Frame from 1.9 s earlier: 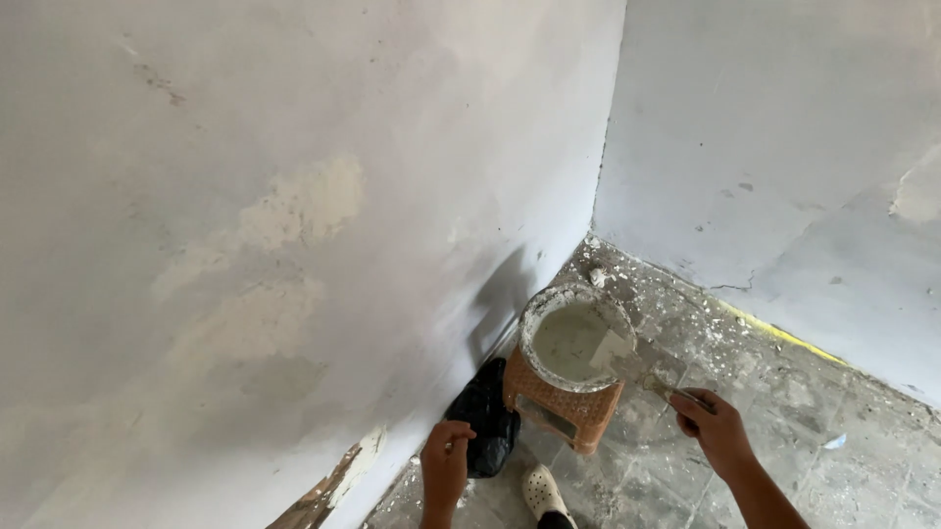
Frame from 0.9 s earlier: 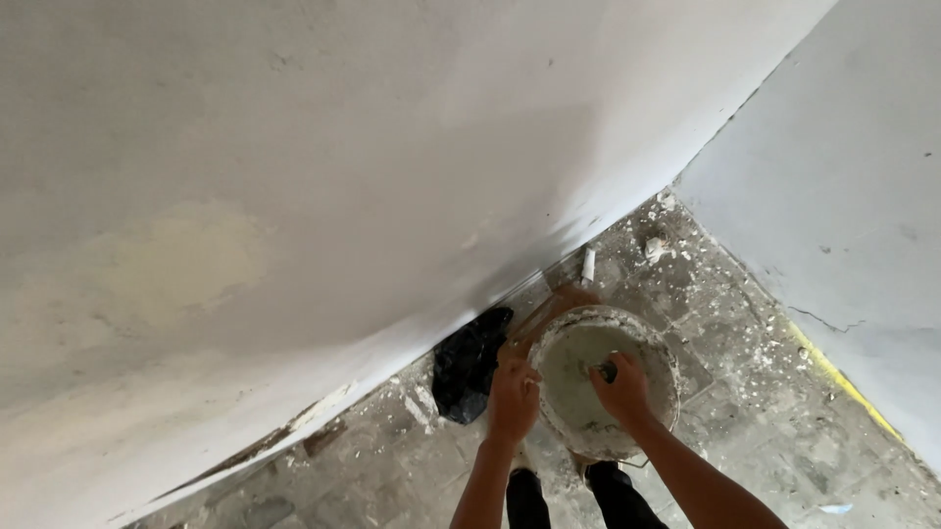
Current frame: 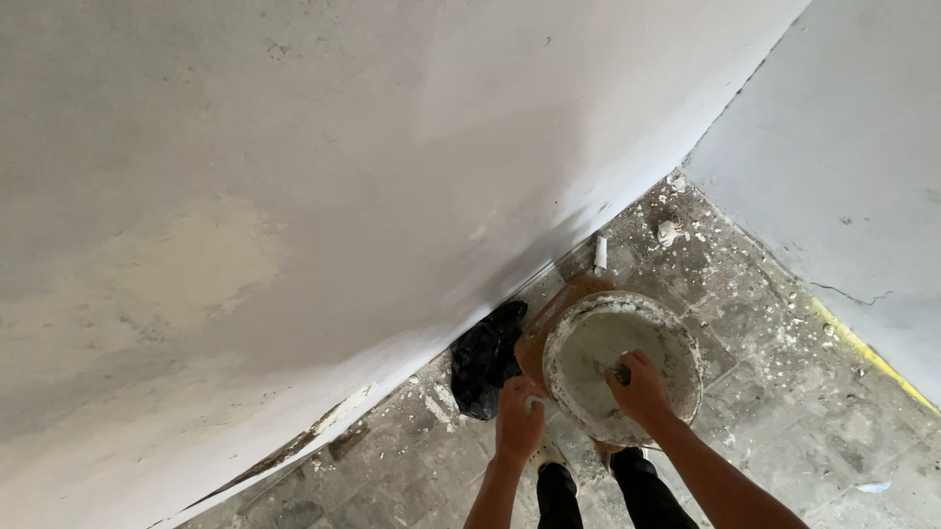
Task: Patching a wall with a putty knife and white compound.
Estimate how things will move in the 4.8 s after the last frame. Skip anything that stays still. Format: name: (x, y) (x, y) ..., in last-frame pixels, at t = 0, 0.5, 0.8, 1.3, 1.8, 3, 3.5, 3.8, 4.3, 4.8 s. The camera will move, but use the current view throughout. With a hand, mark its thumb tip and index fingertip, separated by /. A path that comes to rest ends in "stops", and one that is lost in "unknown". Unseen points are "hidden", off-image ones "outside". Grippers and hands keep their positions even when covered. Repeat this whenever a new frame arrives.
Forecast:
putty knife with black and yellow handle: (612, 372) (616, 376) (607, 376) (610, 387) hidden hidden hidden hidden (713, 458) (735, 398)
left hand: (536, 401)/(540, 398) (538, 414)/(543, 408) (539, 416)/(543, 410) (538, 421)/(544, 418) (542, 427)/(545, 423) (518, 433)/(521, 430) (539, 467)/(540, 469) (552, 475)/(555, 473) (583, 524)/(587, 521) outside
right hand: (607, 369)/(619, 362) (608, 378)/(619, 371) (600, 381)/(612, 371) (617, 394)/(625, 385) (603, 403)/(602, 392) unknown

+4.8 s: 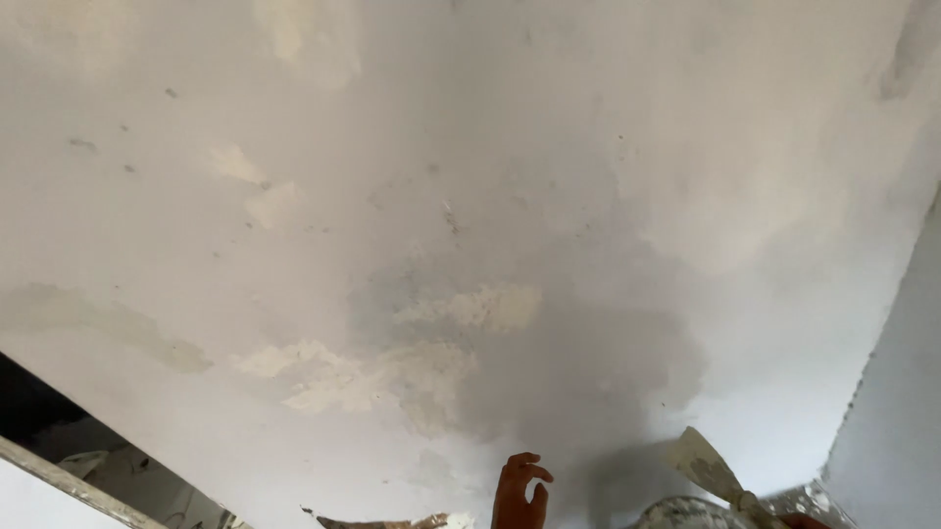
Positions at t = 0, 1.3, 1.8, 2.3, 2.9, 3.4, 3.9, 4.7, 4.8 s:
putty knife with black and yellow handle: (740, 498) (652, 256) (548, 190) (413, 163) (412, 156) (404, 157) (392, 175) (441, 191) (445, 189)
left hand: (539, 488)/(547, 481) (306, 337)/(313, 329) (276, 304)/(282, 297) (246, 307)/(253, 304) (263, 295)/(268, 291) (276, 287)/(280, 284) (274, 285)/(279, 283) (285, 279)/(291, 266) (282, 273)/(288, 259)
right hand: (777, 510)/(774, 505) (697, 280)/(700, 249) (584, 199)/(595, 193) (437, 160)/(450, 162) (438, 148)/(445, 144) (426, 153)/(436, 145) (415, 175)/(426, 166) (462, 189)/(469, 175) (468, 187)/(473, 173)

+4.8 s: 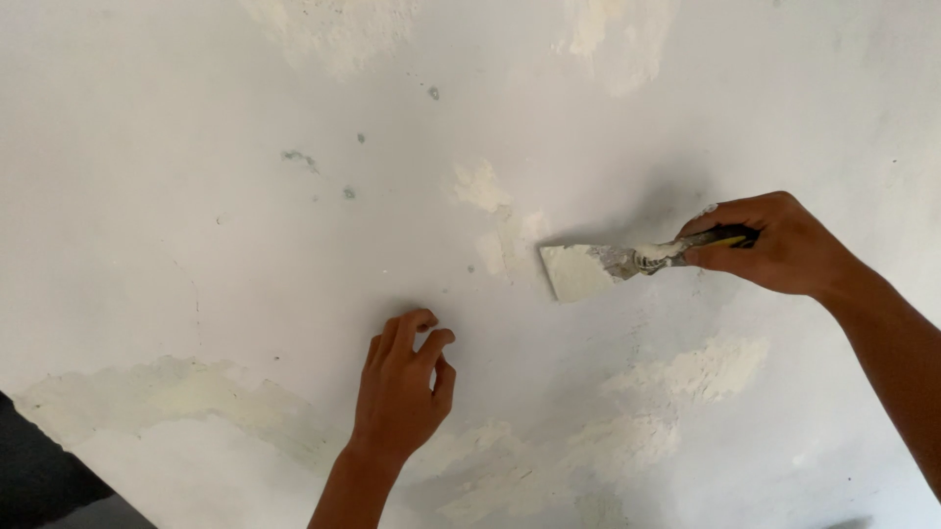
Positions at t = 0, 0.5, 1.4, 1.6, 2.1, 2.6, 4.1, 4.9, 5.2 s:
putty knife with black and yellow handle: (643, 260) (630, 252) (634, 237) (621, 241) (652, 231) (638, 255) (574, 279) (582, 277) (581, 301)
left hand: (439, 362)/(449, 344) (426, 364)/(433, 349) (420, 368)/(425, 359) (420, 366)/(424, 359) (419, 365)/(419, 360) (416, 362)/(417, 357) stops
right hand: (687, 261)/(682, 244) (674, 256)/(668, 234) (677, 237)/(672, 223) (665, 246)/(660, 231) (698, 235)/(693, 219) (689, 267)/(684, 255) (616, 304)/(613, 302) (620, 306)/(614, 309) (612, 329)/(612, 331)

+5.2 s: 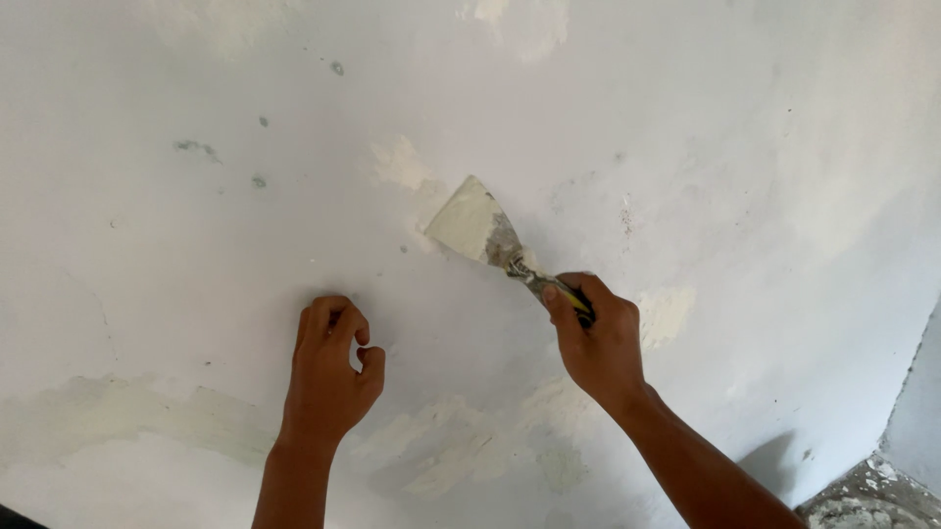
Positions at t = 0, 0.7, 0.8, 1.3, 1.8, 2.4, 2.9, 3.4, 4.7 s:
putty knife with black and yellow handle: (518, 266) (489, 270) (478, 259) (508, 250) (515, 252) (516, 255) (543, 264) (487, 265) (545, 219)
left hand: (361, 349)/(361, 342) (367, 355)/(364, 349) (366, 356)/(364, 350) (368, 359)/(366, 357) (369, 362)/(367, 360) (373, 357)/(370, 354) (373, 354)/(370, 352) (373, 356)/(370, 354) (360, 409)/(363, 416)
right hand: (550, 289)/(551, 291) (535, 284)/(531, 272) (523, 272)/(520, 260) (553, 259)/(544, 246) (558, 266)/(550, 254) (559, 274)/(551, 262) (586, 279)/(578, 271) (533, 278)/(533, 267) (591, 219)/(588, 209)

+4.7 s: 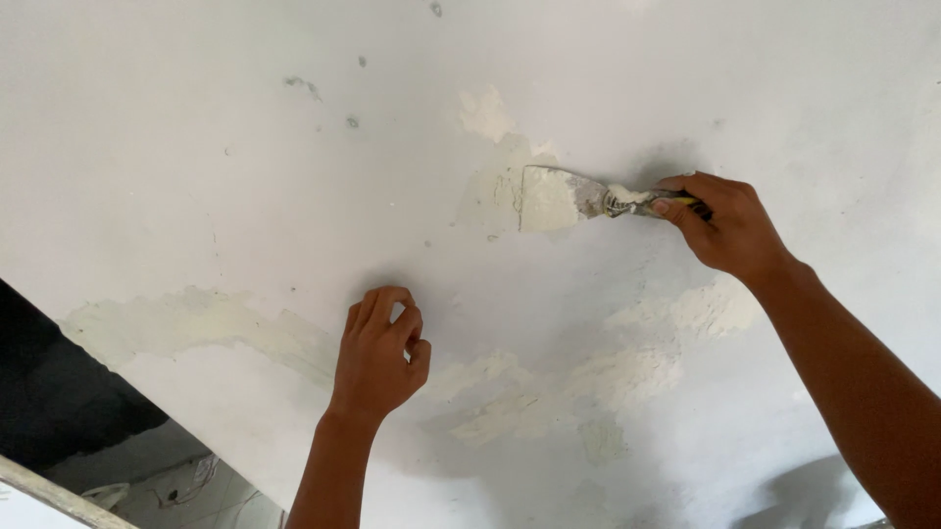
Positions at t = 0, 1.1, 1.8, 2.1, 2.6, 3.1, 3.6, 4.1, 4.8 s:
putty knife with black and yellow handle: (612, 200) (635, 182) (625, 217) (575, 204) (600, 213) (622, 235) (571, 217) (608, 236) (569, 223)
left hand: (409, 340)/(410, 345) (422, 334)/(424, 339) (428, 326)/(429, 331) (440, 320)/(441, 324) (426, 316)/(429, 321) (420, 320)/(421, 327) (424, 316)/(424, 323) (412, 323)/(413, 329) (423, 324)/(424, 331)
right hand: (659, 206)/(658, 196) (682, 182)/(683, 173) (668, 228)/(669, 213) (617, 211)/(621, 203) (641, 220)/(648, 211) (667, 248)/(668, 237) (610, 229)/(611, 221) (642, 252)/(642, 242) (615, 239)/(617, 233)

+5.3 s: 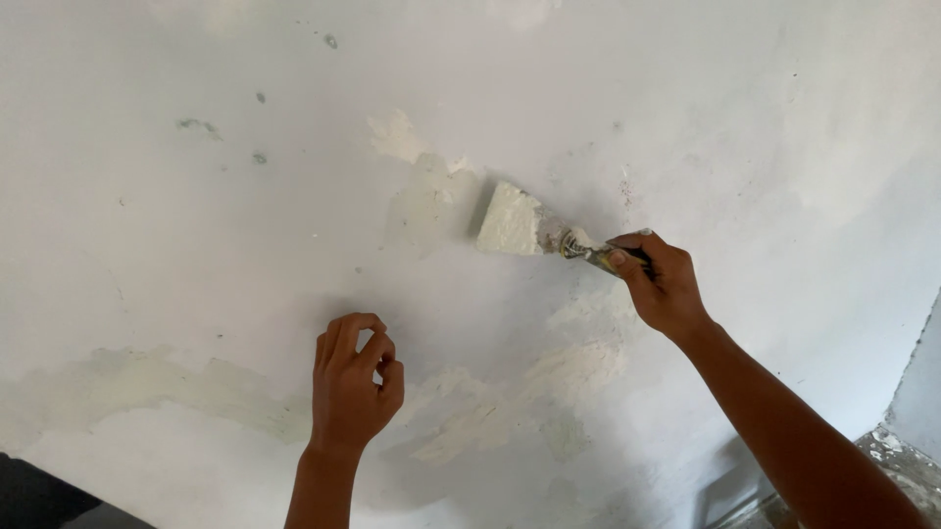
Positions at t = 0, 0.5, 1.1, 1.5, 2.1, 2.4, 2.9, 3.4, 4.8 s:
putty knife with black and yellow handle: (570, 244) (571, 249) (573, 252) (557, 237) (511, 220) (574, 244) (511, 226) (584, 246) (777, 501)
left hand: (382, 358)/(385, 366) (378, 361)/(381, 368) (378, 360)/(382, 368) (391, 360)/(393, 365) (417, 344)/(420, 350) (396, 350)/(400, 357) (398, 361)/(401, 365) (366, 371)/(367, 380) (461, 382)/(463, 385)
right hand: (614, 251)/(609, 248) (611, 258)/(607, 252) (612, 260)/(608, 256) (599, 244)/(595, 240) (559, 226)/(560, 223) (615, 254)/(611, 248) (562, 234)/(563, 230) (625, 253)/(624, 251) outside

